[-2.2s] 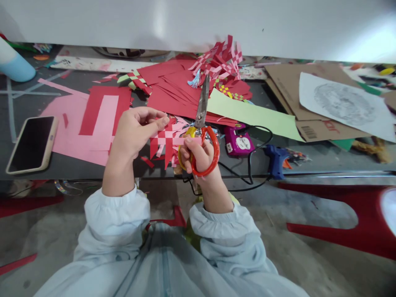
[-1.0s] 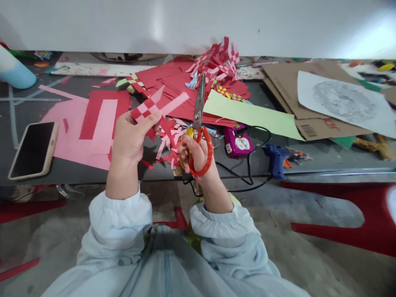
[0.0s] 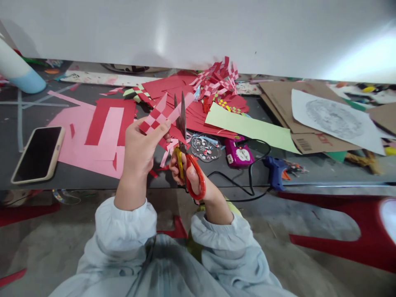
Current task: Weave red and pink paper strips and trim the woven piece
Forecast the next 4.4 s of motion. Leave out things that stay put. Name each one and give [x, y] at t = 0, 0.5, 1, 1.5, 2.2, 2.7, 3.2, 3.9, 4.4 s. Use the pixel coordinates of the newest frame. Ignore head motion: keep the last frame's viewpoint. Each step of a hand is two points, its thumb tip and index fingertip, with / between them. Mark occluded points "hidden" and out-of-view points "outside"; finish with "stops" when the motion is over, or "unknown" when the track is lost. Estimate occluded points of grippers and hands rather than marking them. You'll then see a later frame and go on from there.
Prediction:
red and yellow handled scissors: [184, 145] [185, 144] [183, 144] [183, 142] [181, 142] [181, 142] [180, 143] [203, 137] [225, 136]
red and pink woven paper piece: [155, 121] [160, 124] [161, 127] [165, 129] [164, 128] [164, 129] [164, 129] [160, 127] [176, 149]
left hand: [170, 122]/[165, 128] [174, 126]/[169, 128] [176, 127]/[170, 130] [178, 126]/[173, 132] [176, 127]/[170, 135] [174, 128]/[169, 136] [175, 128]/[170, 137] [173, 129]/[164, 136] [182, 156]/[172, 160]
right hand: [185, 167]/[171, 166] [186, 161]/[173, 164] [182, 160]/[171, 165] [184, 156]/[172, 161] [180, 155]/[174, 166] [179, 156]/[174, 166] [178, 156]/[174, 168] [203, 138]/[190, 154] [196, 151]/[209, 151]

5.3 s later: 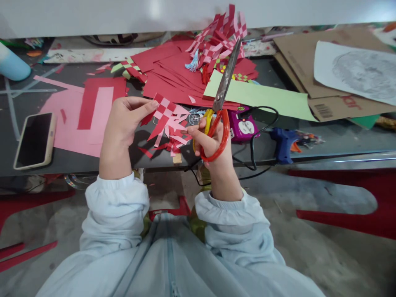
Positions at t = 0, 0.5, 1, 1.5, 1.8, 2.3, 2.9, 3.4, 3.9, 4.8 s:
red and pink woven paper piece: [163, 111] [168, 114] [169, 115] [166, 111] [167, 112] [164, 111] [159, 111] [160, 112] [173, 126] [176, 130]
left hand: [158, 102]/[154, 105] [160, 106]/[154, 107] [168, 112]/[160, 118] [174, 120]/[162, 124] [174, 122]/[160, 126] [173, 121]/[151, 126] [169, 120]/[149, 125] [168, 121]/[152, 126] [178, 134]/[162, 135] [183, 141]/[165, 144]
right hand: [187, 127]/[201, 128] [182, 129]/[200, 127] [180, 131]/[199, 127] [181, 127]/[198, 127] [178, 131]/[196, 129] [181, 130]/[199, 127] [185, 127]/[201, 127] [189, 124]/[203, 126] [185, 127]/[203, 126] [181, 131]/[199, 126]

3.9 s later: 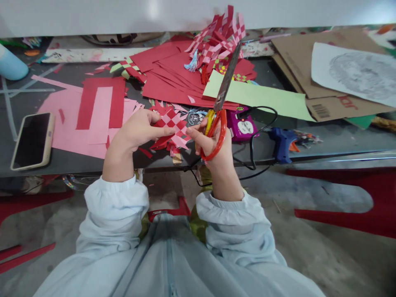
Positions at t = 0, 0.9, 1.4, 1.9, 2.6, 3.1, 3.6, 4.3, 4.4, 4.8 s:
red and yellow handled scissors: [218, 108] [215, 108] [219, 107] [221, 106] [220, 107] [216, 108] [210, 108] [201, 113] [199, 115] [193, 117]
red and pink woven paper piece: [173, 125] [176, 130] [177, 129] [178, 129] [177, 129] [176, 131] [173, 133] [129, 123] [128, 127] [131, 130]
left hand: [178, 134]/[162, 135] [183, 140]/[165, 144] [175, 128]/[171, 136] [170, 125]/[169, 132] [171, 127]/[168, 133] [171, 132]/[169, 135] [175, 133]/[169, 135] [124, 124]/[121, 120] [117, 124]/[116, 119] [145, 135]/[143, 143]
right hand: [185, 127]/[203, 126] [181, 131]/[199, 126] [185, 129]/[202, 126] [187, 128]/[204, 125] [187, 128]/[204, 125] [184, 129]/[201, 126] [178, 132]/[196, 129] [172, 136]/[189, 134] [172, 136]/[188, 135] [176, 136]/[186, 135]

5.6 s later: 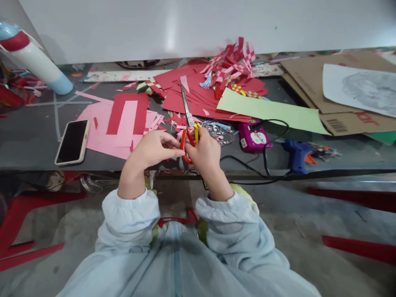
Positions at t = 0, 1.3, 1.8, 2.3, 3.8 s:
red and yellow handled scissors: [190, 125] [100, 104] stops
left hand: [185, 155]/[182, 152] [104, 102]/[105, 106] unknown
right hand: [187, 142]/[191, 135] [184, 137]/[187, 143] [178, 137]/[181, 141] [176, 135]/[179, 139] [187, 143]/[189, 150]

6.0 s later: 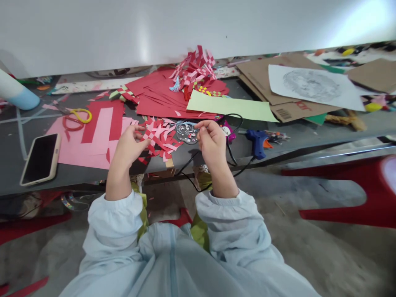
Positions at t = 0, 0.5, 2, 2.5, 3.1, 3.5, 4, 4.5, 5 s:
tiny googly eye: hidden hidden hidden [187, 134] [183, 124] [173, 128] [166, 134] stops
left hand: [148, 141]/[144, 131] [136, 133]/[137, 131] [132, 132]/[133, 132] [132, 133]/[134, 131] [129, 137]/[131, 136] [134, 150]/[141, 145] [161, 138]/[163, 133] [166, 139]/[169, 135] [166, 139]/[168, 138]

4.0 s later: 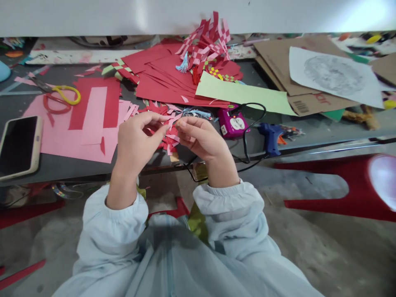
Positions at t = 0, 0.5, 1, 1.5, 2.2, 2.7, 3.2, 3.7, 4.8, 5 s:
tiny googly eye: [174, 123] [178, 124] [177, 125] [178, 125] [179, 126] [180, 126] [181, 125] [181, 124] [182, 124] [184, 123]
left hand: [166, 127]/[169, 122] [173, 129]/[177, 124] [173, 129]/[176, 128] [176, 129]/[178, 128] [179, 130]/[178, 130] [176, 130]/[178, 131] [175, 129]/[179, 131] [176, 127]/[179, 127] [170, 145]/[171, 148] [163, 158]/[163, 163]

